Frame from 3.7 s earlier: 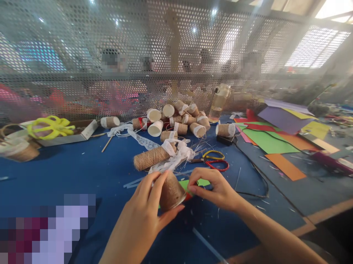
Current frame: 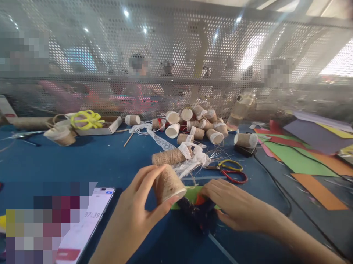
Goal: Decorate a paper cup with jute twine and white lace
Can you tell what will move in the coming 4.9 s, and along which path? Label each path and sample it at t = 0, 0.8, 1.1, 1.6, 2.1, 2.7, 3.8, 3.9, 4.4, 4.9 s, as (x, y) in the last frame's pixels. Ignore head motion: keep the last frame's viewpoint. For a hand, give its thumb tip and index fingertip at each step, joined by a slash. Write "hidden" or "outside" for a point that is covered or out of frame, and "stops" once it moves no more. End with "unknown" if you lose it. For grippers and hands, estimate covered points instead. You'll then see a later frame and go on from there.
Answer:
twine-wrapped paper cup: (169, 186) (171, 196) (168, 199) (178, 195) (178, 192) (179, 194) stops
blue hot glue gun: (200, 210) (242, 181) (243, 177) (239, 197) (234, 199) (232, 202) stops
left hand: (171, 193)/(166, 168) (172, 201)/(173, 185) (173, 206)/(170, 187) (180, 207)/(176, 183) (179, 207)/(175, 182) (182, 206)/(179, 183) stops
right hand: (222, 210)/(204, 203) (226, 188)/(231, 193) (225, 182)/(233, 194) (226, 203)/(229, 207) (225, 205)/(235, 205) (225, 206)/(235, 206) stops

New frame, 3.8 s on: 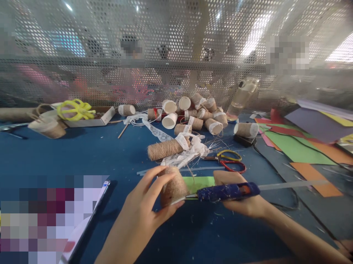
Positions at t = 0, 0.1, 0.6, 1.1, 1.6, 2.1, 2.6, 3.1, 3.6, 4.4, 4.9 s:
twine-wrapped paper cup: (173, 188) (174, 187) (173, 187) (173, 187) (174, 188) (174, 184) (175, 185) (172, 184) stops
left hand: (176, 197)/(175, 175) (176, 197)/(175, 175) (176, 198)/(175, 175) (176, 198)/(175, 175) (177, 197)/(176, 175) (172, 196)/(174, 172) (177, 197)/(175, 173) (177, 195)/(173, 174) (173, 192)/(173, 174) (169, 190)/(174, 175) (169, 191)/(173, 176)

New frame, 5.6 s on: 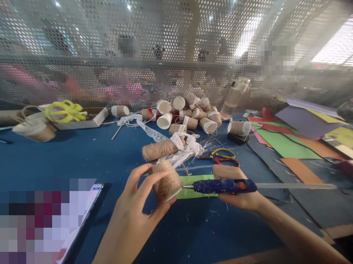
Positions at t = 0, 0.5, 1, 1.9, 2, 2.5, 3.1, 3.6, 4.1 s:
twine-wrapped paper cup: (167, 183) (167, 182) (168, 182) (169, 184) (169, 184) (168, 185) (162, 181) (165, 181) (175, 188)
blue hot glue gun: (224, 186) (225, 183) (227, 181) (227, 182) (227, 182) (227, 182) (219, 194) (198, 197) (200, 197)
left hand: (166, 192)/(166, 175) (167, 193)/(162, 176) (169, 192)/(163, 176) (169, 191)/(163, 176) (168, 191)/(163, 175) (165, 189)/(159, 174) (160, 185)/(152, 169) (165, 194)/(158, 173) (174, 201)/(172, 182)
right hand: (217, 189)/(229, 190) (217, 188)/(230, 189) (216, 187)/(232, 189) (218, 190)/(232, 190) (218, 190)/(232, 190) (218, 189)/(233, 189) (215, 199)/(226, 195) (209, 196)/(192, 186) (200, 198)/(195, 192)

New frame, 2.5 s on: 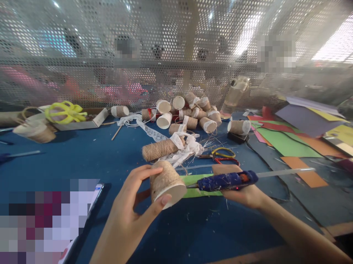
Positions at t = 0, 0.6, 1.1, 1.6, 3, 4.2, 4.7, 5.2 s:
twine-wrapped paper cup: (168, 184) (161, 180) (165, 181) (174, 188) (168, 185) (172, 190) stops
blue hot glue gun: (226, 181) (218, 193) (198, 197) stops
left hand: (165, 189)/(159, 174) (159, 185)/(152, 169) (165, 193)/(158, 173) (174, 200)/(171, 181) (171, 194)/(168, 177) (168, 198)/(170, 181) (169, 199)/(170, 183) (170, 201)/(171, 184)
right hand: (217, 188)/(233, 188) (215, 198)/(226, 194) (209, 195)/(192, 186) (200, 197)/(195, 191) (207, 180)/(206, 183) (202, 182)/(202, 186) (201, 184)/(202, 189) (199, 187)/(200, 192)

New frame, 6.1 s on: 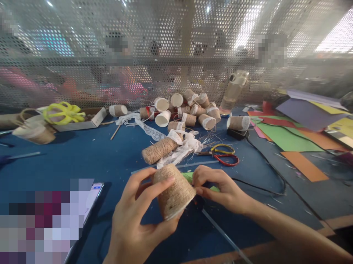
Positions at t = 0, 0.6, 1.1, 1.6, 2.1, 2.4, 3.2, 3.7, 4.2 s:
twine-wrapped paper cup: (174, 191) (175, 187) (174, 188) (166, 196) (162, 193) (160, 187) (168, 193) (180, 201) (152, 184)
blue hot glue gun: (200, 200) (200, 200) (200, 200) (200, 200) (200, 200) (200, 200) (200, 200) (200, 200) (195, 191)
spool of jute twine: (159, 150) (159, 150) (159, 150) (159, 150) (149, 147) stops
white lace ribbon: (183, 146) (183, 146) (183, 146) (183, 146) (155, 133) (150, 132) stops
left hand: (168, 200)/(170, 183) (170, 196)/(168, 178) (168, 191)/(164, 176) (157, 200)/(153, 178) (151, 191)/(149, 172) (152, 186)/(150, 168) (167, 190)/(161, 174) (179, 206)/(176, 187) (148, 170)/(151, 159)
right hand: (195, 191)/(199, 198) (197, 194)/(199, 199) (191, 202)/(193, 197) (164, 155)/(161, 160) (170, 112)/(155, 119) (177, 152)/(175, 156) (208, 195)/(206, 194) (194, 173)/(191, 173) (217, 191)/(193, 185)

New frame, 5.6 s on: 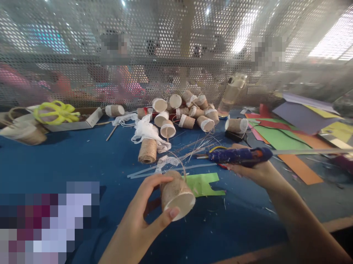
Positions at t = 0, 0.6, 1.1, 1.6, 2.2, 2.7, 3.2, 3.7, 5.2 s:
twine-wrapped paper cup: (177, 194) (178, 192) (177, 192) (175, 191) (174, 190) (174, 189) (174, 189) (174, 189) (169, 185)
blue hot glue gun: (238, 156) (229, 178) (227, 178) (226, 179) (226, 178) (227, 178) (227, 177) (227, 176) (201, 199)
left hand: (176, 200)/(171, 183) (178, 202)/(172, 182) (177, 203)/(174, 184) (175, 202)/(174, 183) (175, 200)/(174, 182) (174, 199)/(170, 179) (175, 200)/(171, 181) (174, 198)/(169, 179) (167, 199)/(162, 178)
right hand: (225, 164)/(228, 163) (223, 186)/(233, 181) (222, 186)/(233, 181) (223, 186)/(233, 181) (223, 184)/(233, 180) (223, 184)/(234, 180) (221, 182)/(232, 179) (221, 181)/(232, 178) (209, 196)/(197, 185)

